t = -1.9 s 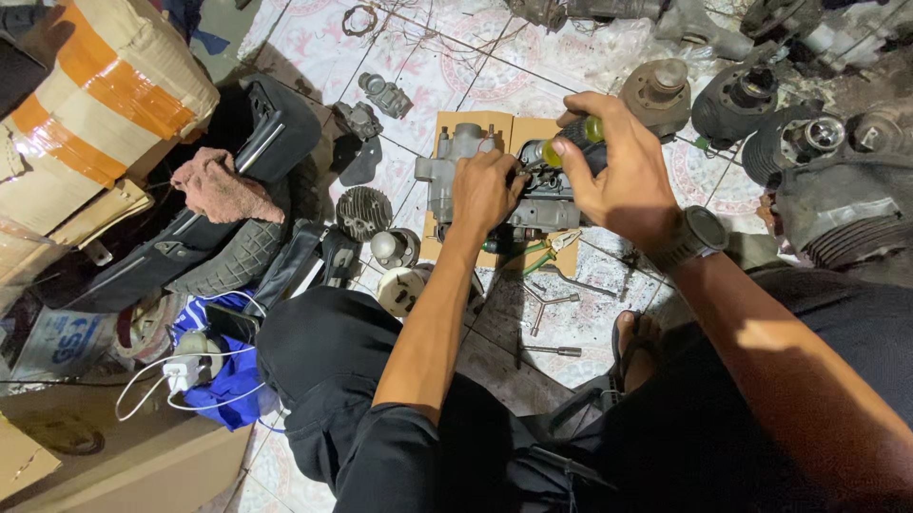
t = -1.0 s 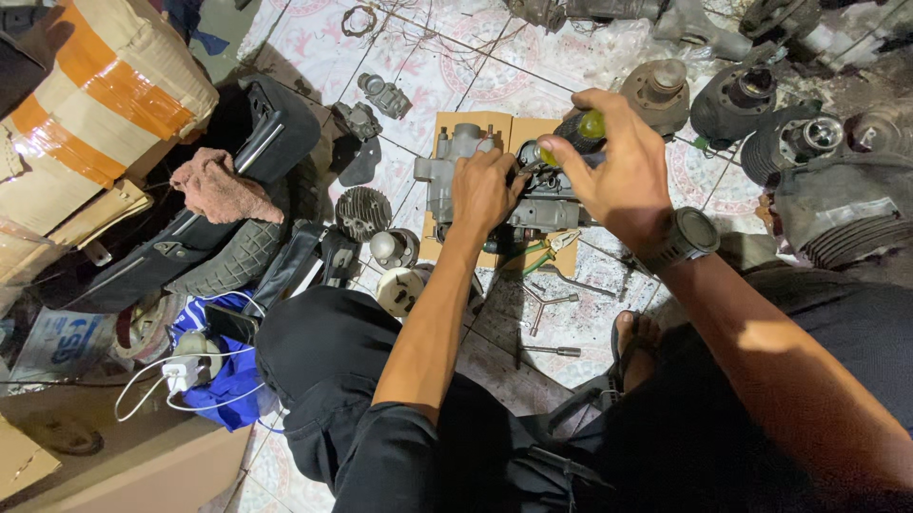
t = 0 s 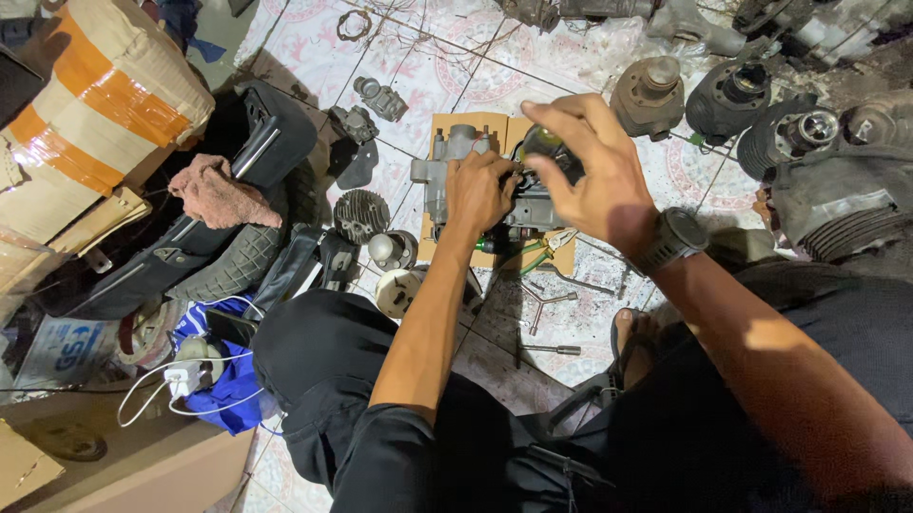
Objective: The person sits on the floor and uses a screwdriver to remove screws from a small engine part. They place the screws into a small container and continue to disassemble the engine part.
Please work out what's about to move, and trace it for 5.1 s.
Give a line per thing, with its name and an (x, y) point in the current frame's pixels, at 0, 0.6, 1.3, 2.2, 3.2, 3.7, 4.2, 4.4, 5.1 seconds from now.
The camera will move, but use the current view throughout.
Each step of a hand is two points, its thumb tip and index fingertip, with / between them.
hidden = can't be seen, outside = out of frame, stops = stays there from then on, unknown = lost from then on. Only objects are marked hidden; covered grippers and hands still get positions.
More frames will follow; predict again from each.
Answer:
yellow and black screwdriver: (544, 148) (548, 153) (539, 148) (559, 140) (538, 161) (554, 150) (591, 123) (603, 118) (529, 199)
small round white container: (402, 292) (402, 292) (402, 292) (402, 292) (406, 296) (442, 299) (448, 312) stops
left hand: (511, 178)/(513, 171) (512, 173)/(513, 172) (513, 175)/(514, 174) (407, 219)/(403, 219) (429, 311)/(369, 273) (457, 324)/(412, 268) (460, 297)/(411, 262) (411, 241)/(400, 231) (511, 244)/(516, 214)
right hand: (527, 158)/(528, 104) (546, 150)/(531, 115) (532, 159)/(534, 104) (585, 115)/(616, 79) (552, 145)/(572, 110) (575, 131)/(602, 94) (620, 89)/(658, 77) (630, 88)/(669, 84) (533, 196)/(526, 147)

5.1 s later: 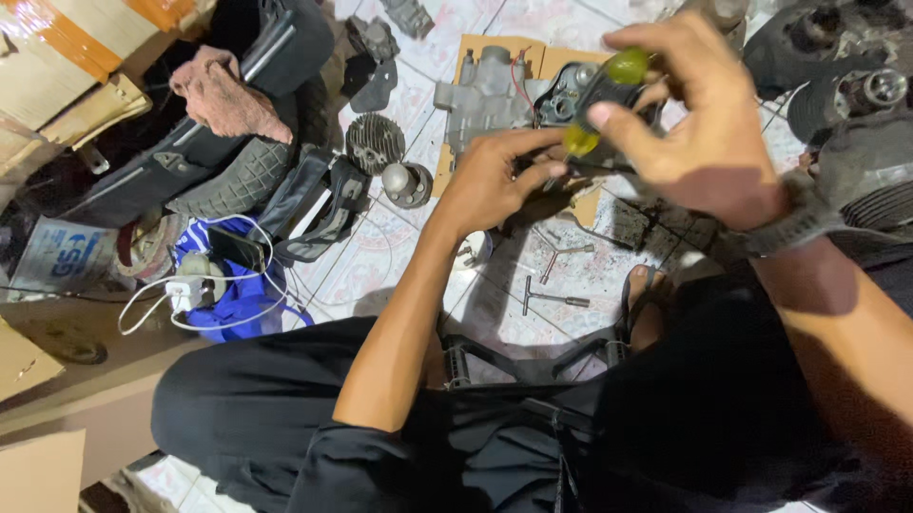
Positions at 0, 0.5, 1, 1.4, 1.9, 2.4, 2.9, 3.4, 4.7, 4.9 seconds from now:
yellow and black screwdriver: (602, 105) (666, 4) (637, 12) (631, 20) (611, 34) (610, 33) (608, 38) (615, 31) (678, 27) (647, 44)
left hand: (560, 168)/(571, 134) (543, 82)/(551, 71) (546, 93)/(572, 83) (545, 98)/(573, 89) (542, 100)/(572, 92) (550, 96)/(569, 90) (551, 96)/(571, 88) (552, 98)/(573, 91) (482, 145)/(478, 141) (436, 214)/(446, 210)
right hand: (607, 102)/(612, 37) outside (641, 18)/outside (639, 24)/outside (632, 53)/outside (618, 47)/outside (607, 46)/outside (613, 44)/outside (724, 4)/outside (695, 16)/(746, 13)

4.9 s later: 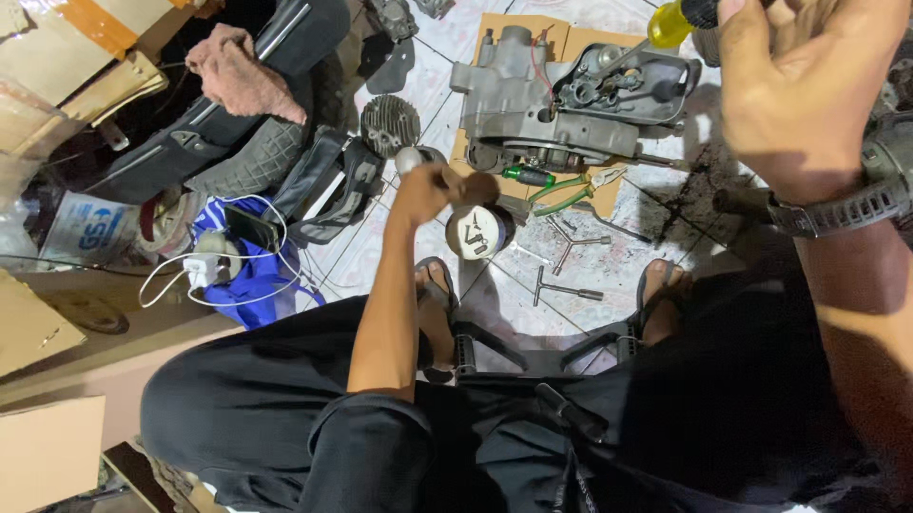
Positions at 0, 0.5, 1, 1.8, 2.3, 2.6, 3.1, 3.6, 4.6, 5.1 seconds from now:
yellow and black screwdriver: (682, 19) (687, 26) (712, 14) outside (662, 4) (656, 6) (649, 18) (659, 18) (660, 20) (652, 19)
left hand: (449, 197)/(459, 194) (460, 217)/(465, 216) (457, 160)/(460, 170) (561, 69)/(588, 60) (559, 82)/(595, 70) (558, 81)/(593, 69) (556, 81)/(591, 70) (559, 76)/(584, 60) (555, 61)/(573, 50) (555, 67)/(575, 55)
right hand: outside (731, 1)/outside outside outside (682, 17)/outside (675, 23)/outside (669, 40)/outside (643, 26)/outside (647, 25)/outside (654, 34)/outside

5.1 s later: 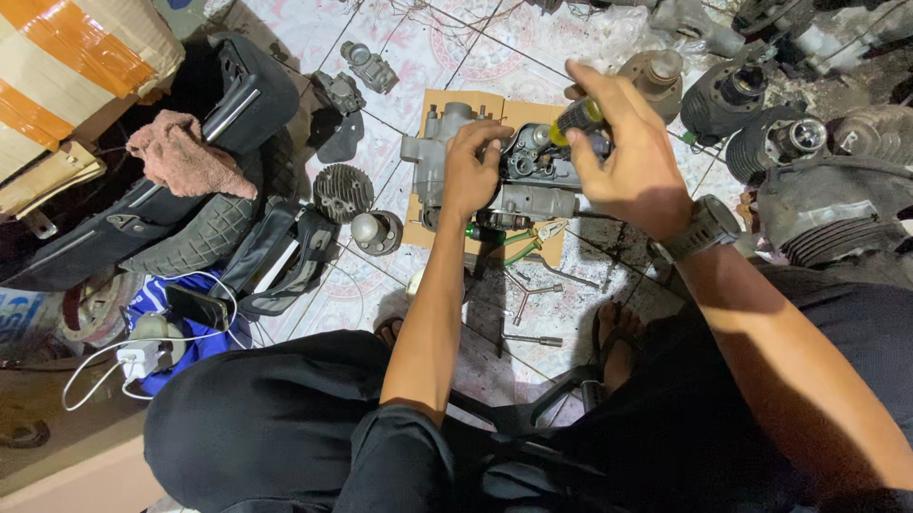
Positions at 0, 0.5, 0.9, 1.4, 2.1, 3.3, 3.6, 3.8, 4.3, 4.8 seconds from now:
left hand: (495, 145)/(511, 135) (508, 149)/(523, 140) (513, 156)/(527, 145) (513, 157)/(527, 145) (512, 156)/(528, 146) (513, 150)/(528, 144) (507, 140)/(519, 131) (505, 140)/(518, 131) (508, 148)/(524, 139) (518, 156)/(530, 145)
right hand: (577, 132)/(574, 64) (573, 140)/(574, 74) (567, 133)/(581, 80) (569, 130)/(572, 87) (563, 139)/(578, 95) (557, 139)/(577, 96) (577, 145)/(572, 79) (558, 134)/(587, 83) (573, 143)/(574, 86) (561, 141)/(590, 83)

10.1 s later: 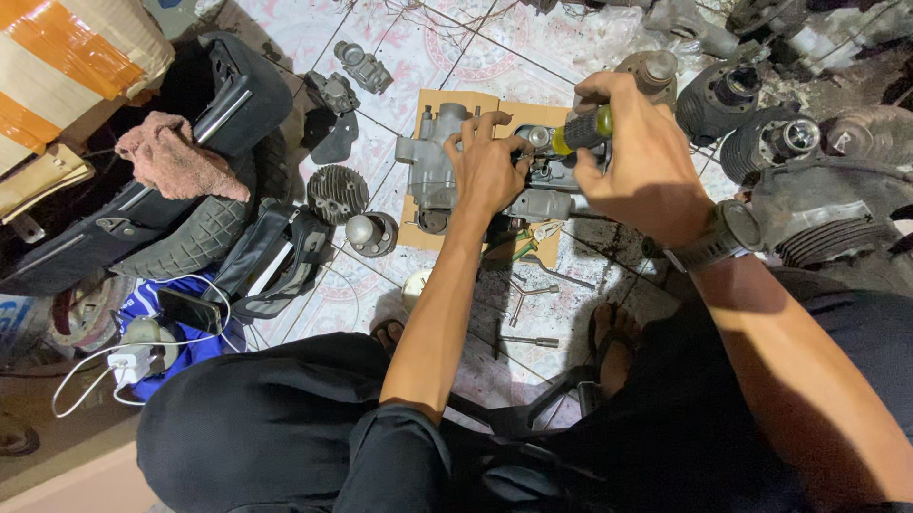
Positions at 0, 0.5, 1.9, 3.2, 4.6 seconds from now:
yellow and black screwdriver: (581, 133) (580, 133) (578, 133) (673, 135) (580, 198)
small metal screw: hidden hidden hidden (514, 178) (425, 288)
left hand: (526, 162)/(529, 151) (525, 164)/(526, 150) (524, 164)/(528, 153) (501, 166)/(504, 155) (413, 278)/(417, 275)
right hand: (583, 152)/(587, 91) (573, 143)/(587, 94) (571, 150)/(578, 94) (673, 135)/(690, 84) (538, 186)/(532, 183)

